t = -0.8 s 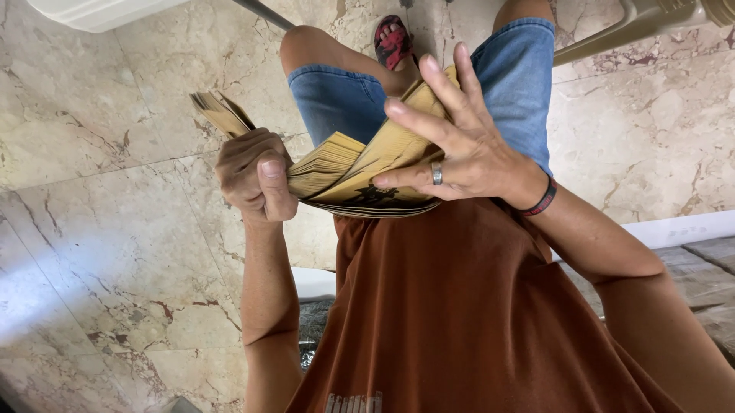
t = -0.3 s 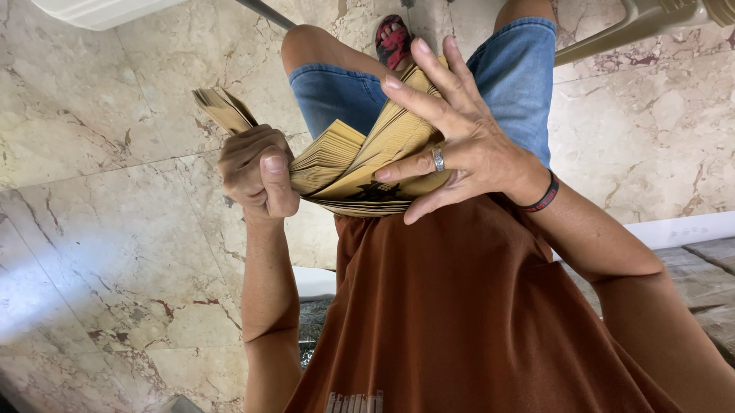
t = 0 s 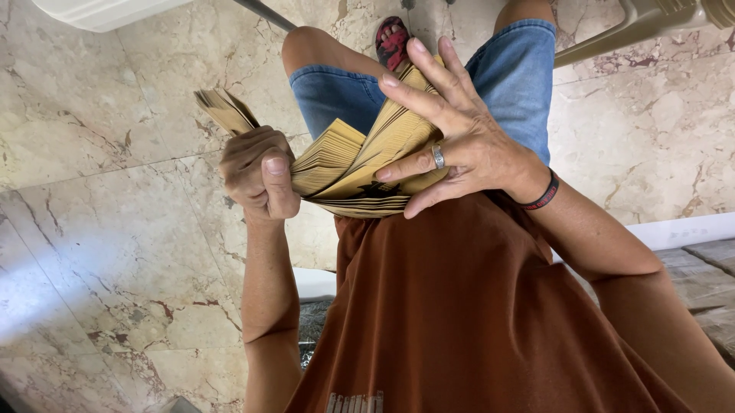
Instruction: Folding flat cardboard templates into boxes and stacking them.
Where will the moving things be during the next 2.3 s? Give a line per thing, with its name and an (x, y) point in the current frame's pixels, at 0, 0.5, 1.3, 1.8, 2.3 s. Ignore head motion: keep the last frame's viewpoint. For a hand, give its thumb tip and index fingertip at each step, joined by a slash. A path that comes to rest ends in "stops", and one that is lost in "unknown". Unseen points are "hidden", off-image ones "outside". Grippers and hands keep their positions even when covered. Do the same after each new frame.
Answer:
stack of flat brown cardboard box templates: (358, 168) (353, 181) (403, 162) (388, 159) (382, 166)
left hand: (273, 151)/(275, 181) (297, 116)/(295, 167) (474, 100)/(466, 77) (431, 139)/(461, 92) (317, 161)/(253, 96)
right hand: (400, 216)/(375, 173) (406, 182)/(401, 108) outside/(387, 42) (375, 26)/(377, 70) (326, 162)/(354, 124)

